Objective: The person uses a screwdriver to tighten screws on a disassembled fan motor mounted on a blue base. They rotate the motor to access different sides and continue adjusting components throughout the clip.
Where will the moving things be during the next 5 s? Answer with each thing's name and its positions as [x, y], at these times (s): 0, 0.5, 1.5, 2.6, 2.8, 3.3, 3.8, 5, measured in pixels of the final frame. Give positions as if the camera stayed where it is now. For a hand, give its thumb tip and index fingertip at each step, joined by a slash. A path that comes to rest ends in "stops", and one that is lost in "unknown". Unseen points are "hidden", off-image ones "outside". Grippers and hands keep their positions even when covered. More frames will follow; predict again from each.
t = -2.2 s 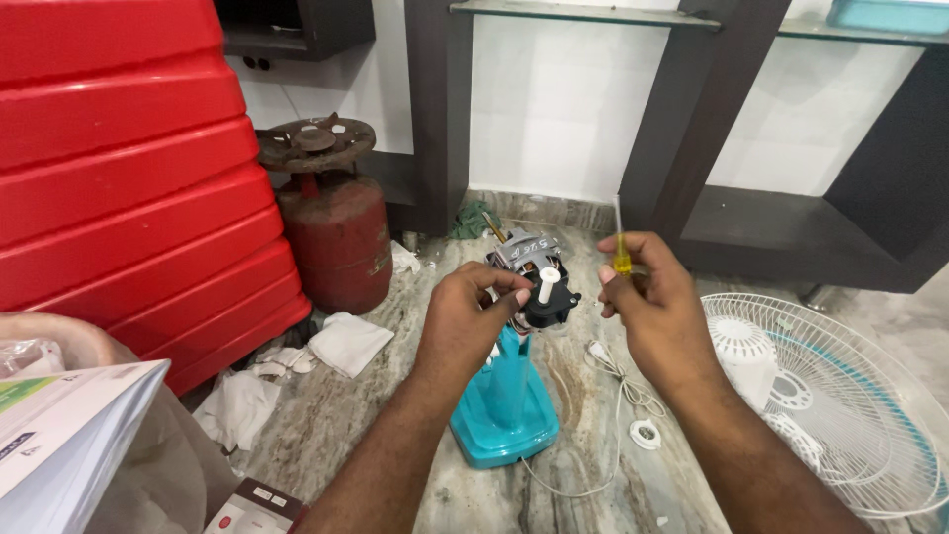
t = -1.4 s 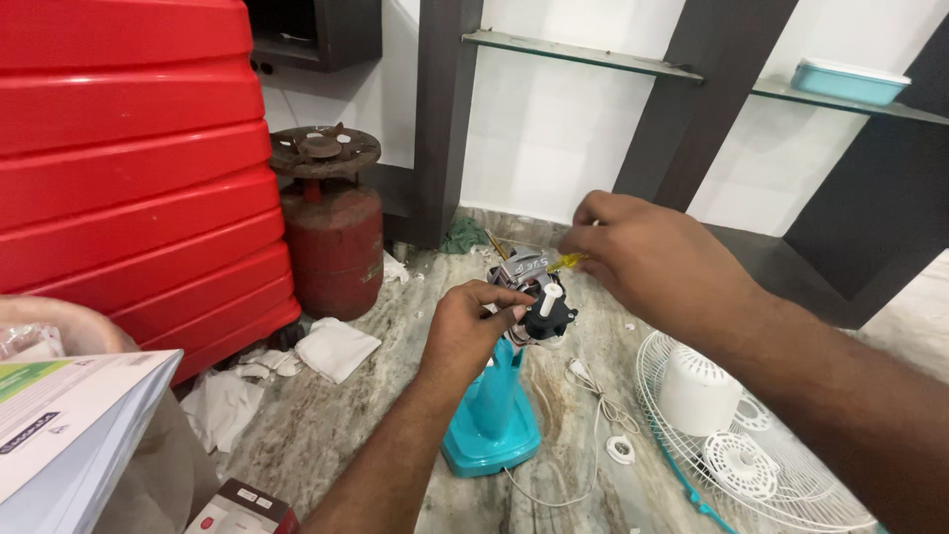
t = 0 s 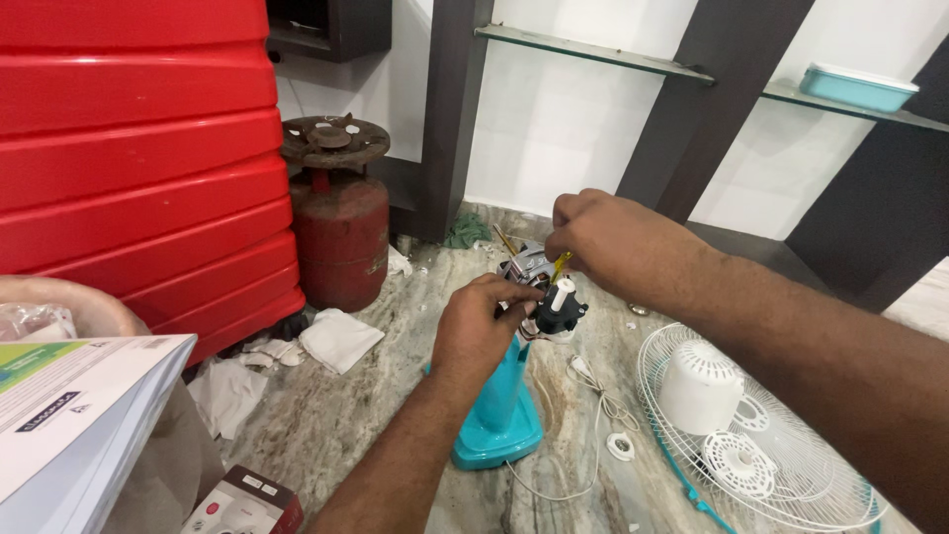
right hand: [570, 270]/[551, 259] [568, 277]/[549, 259] [557, 265]/[539, 242] [547, 259]/[570, 245] [564, 267]/[564, 246] [550, 274]/[561, 248] [546, 263]/[565, 248] [550, 272]/[580, 264]

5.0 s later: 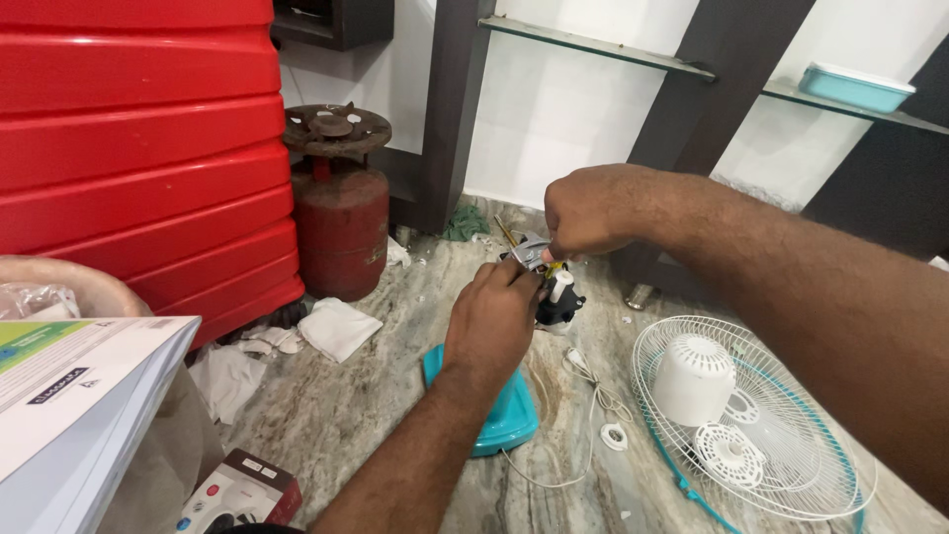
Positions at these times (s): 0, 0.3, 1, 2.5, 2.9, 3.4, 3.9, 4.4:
right hand: [553, 262]/[582, 254] [556, 268]/[558, 250] [551, 260]/[571, 255] [562, 267]/[575, 248] [543, 266]/[575, 250] [542, 269]/[574, 253] [538, 283]/[564, 260] [567, 260]/[564, 252]

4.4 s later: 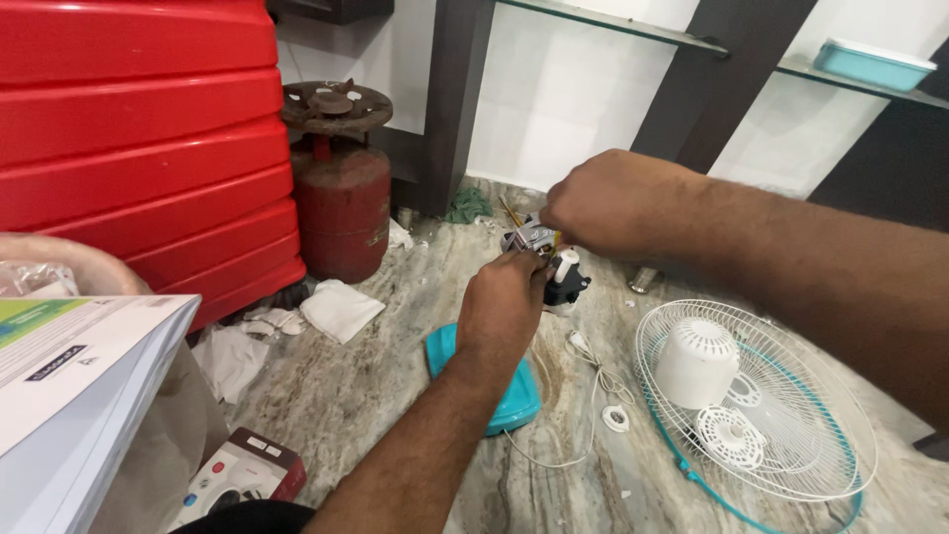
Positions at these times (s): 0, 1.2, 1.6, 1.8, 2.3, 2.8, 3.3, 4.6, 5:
yellow-handled screwdriver: [556, 240] hidden hidden [550, 250] [560, 242] [570, 235] [581, 227] [575, 340] [564, 333]
left hand: [544, 267]/[540, 267] [543, 271]/[537, 268] [540, 273]/[537, 266] [542, 271]/[538, 266] [545, 269]/[539, 265] [542, 269]/[536, 266] [538, 275]/[536, 268] [536, 349]/[524, 260] [511, 351]/[514, 259]
right hand: [573, 239]/[570, 231] [556, 256]/[587, 234] [555, 253]/[583, 231] [566, 250]/[570, 235] [556, 266]/[582, 236] [554, 264]/[583, 236] [592, 238]/[600, 217] [565, 341]/[560, 349] [553, 337]/[550, 347]

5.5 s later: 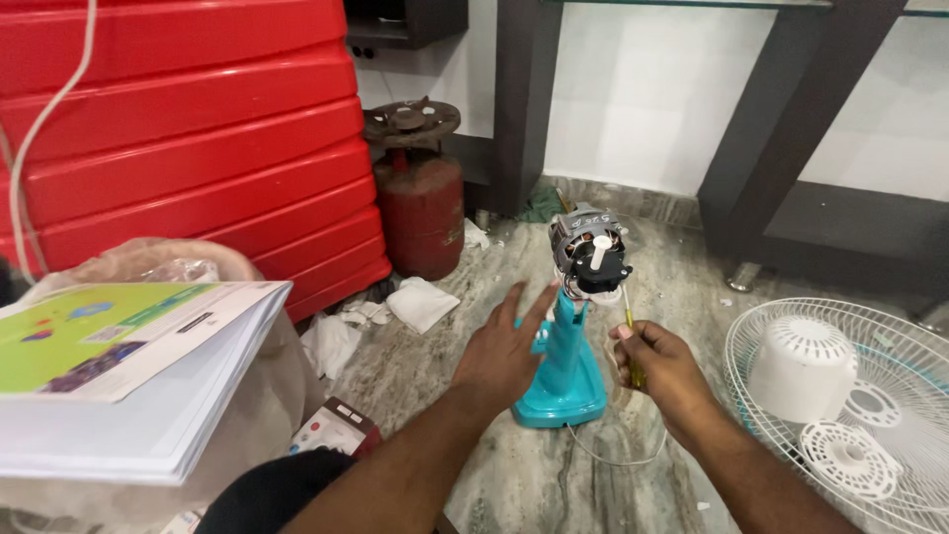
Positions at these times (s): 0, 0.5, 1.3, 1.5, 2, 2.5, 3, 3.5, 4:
yellow-handled screwdriver: [630, 326] [485, 430] [514, 456] [537, 446] [598, 419] [610, 383] [610, 388] [613, 372] [611, 353]
left hand: [538, 359]/[550, 284] [569, 469]/[579, 440] outside/[798, 527] outside/[761, 523] [571, 433]/[603, 400] [545, 341]/[528, 301] [581, 329]/[559, 289] [584, 332]/[565, 300] [603, 337]/[568, 312]
right hand: [621, 335]/[615, 345] [479, 449]/[485, 454] [532, 466]/[534, 458] [525, 474]/[529, 465] [606, 429]/[614, 427] [603, 389]/[617, 393] [604, 398]/[617, 402] [595, 373]/[599, 386] [598, 352]/[590, 351]

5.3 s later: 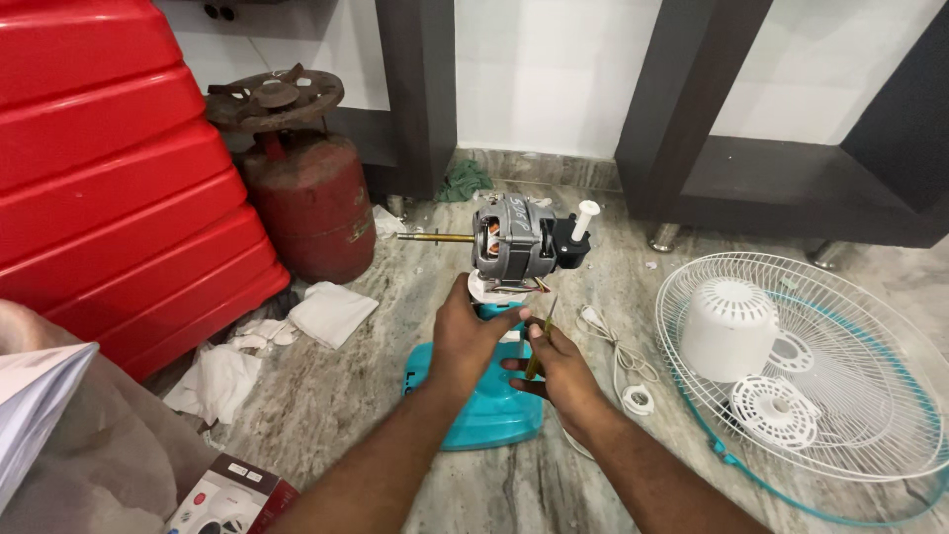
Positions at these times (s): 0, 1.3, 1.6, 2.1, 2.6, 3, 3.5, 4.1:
yellow-handled screwdriver: [544, 334] [531, 361] [537, 360] [545, 350] [537, 346] [537, 345] [530, 338] [530, 337]
left hand: [525, 310]/[497, 285] [507, 309]/[509, 290] [508, 310]/[508, 290] [510, 307]/[502, 294] [512, 310]/[507, 291] [514, 314]/[503, 298] [507, 303]/[503, 292] [508, 304]/[502, 291]
right hand: [536, 329]/[522, 323] [528, 352]/[507, 364] [535, 352]/[509, 359] [542, 343]/[517, 350] [541, 336]/[511, 346] [539, 335]/[515, 348] [528, 335]/[518, 352] [522, 345]/[530, 341]

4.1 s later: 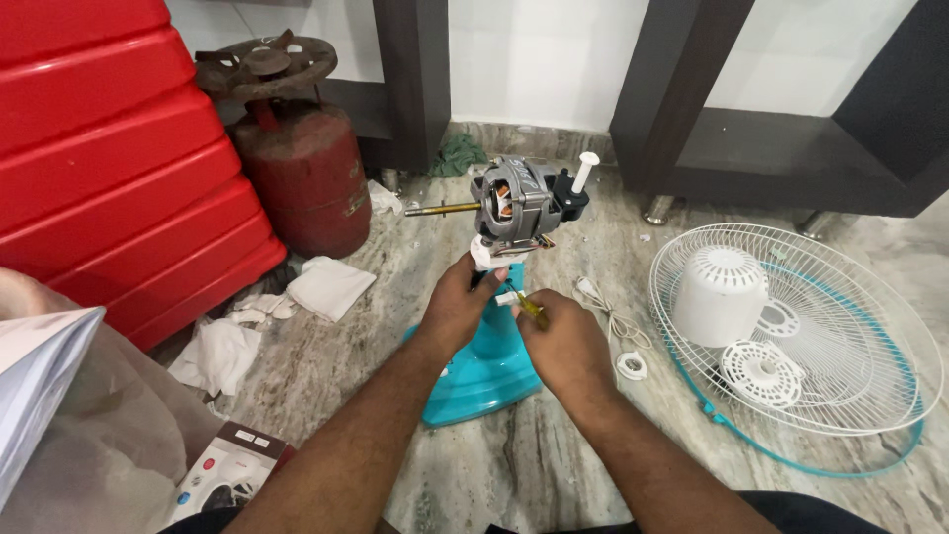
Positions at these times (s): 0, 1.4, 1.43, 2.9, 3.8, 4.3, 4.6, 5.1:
yellow-handled screwdriver: [526, 303] [522, 307] [524, 309] [528, 308] [521, 331] [515, 335] stops
left hand: [504, 272]/[497, 260] [509, 284]/[496, 261] [509, 284]/[496, 261] [520, 294]/[488, 307] [512, 302]/[523, 320] [517, 311]/[522, 322] [521, 308]/[512, 328] [516, 309]/[520, 325]
right hand: [518, 311]/[526, 307] [530, 323]/[521, 301] [527, 325]/[519, 301] [533, 315]/[523, 304] [530, 334]/[522, 340] [528, 332]/[516, 346] [515, 333]/[522, 345] [523, 333]/[518, 341]

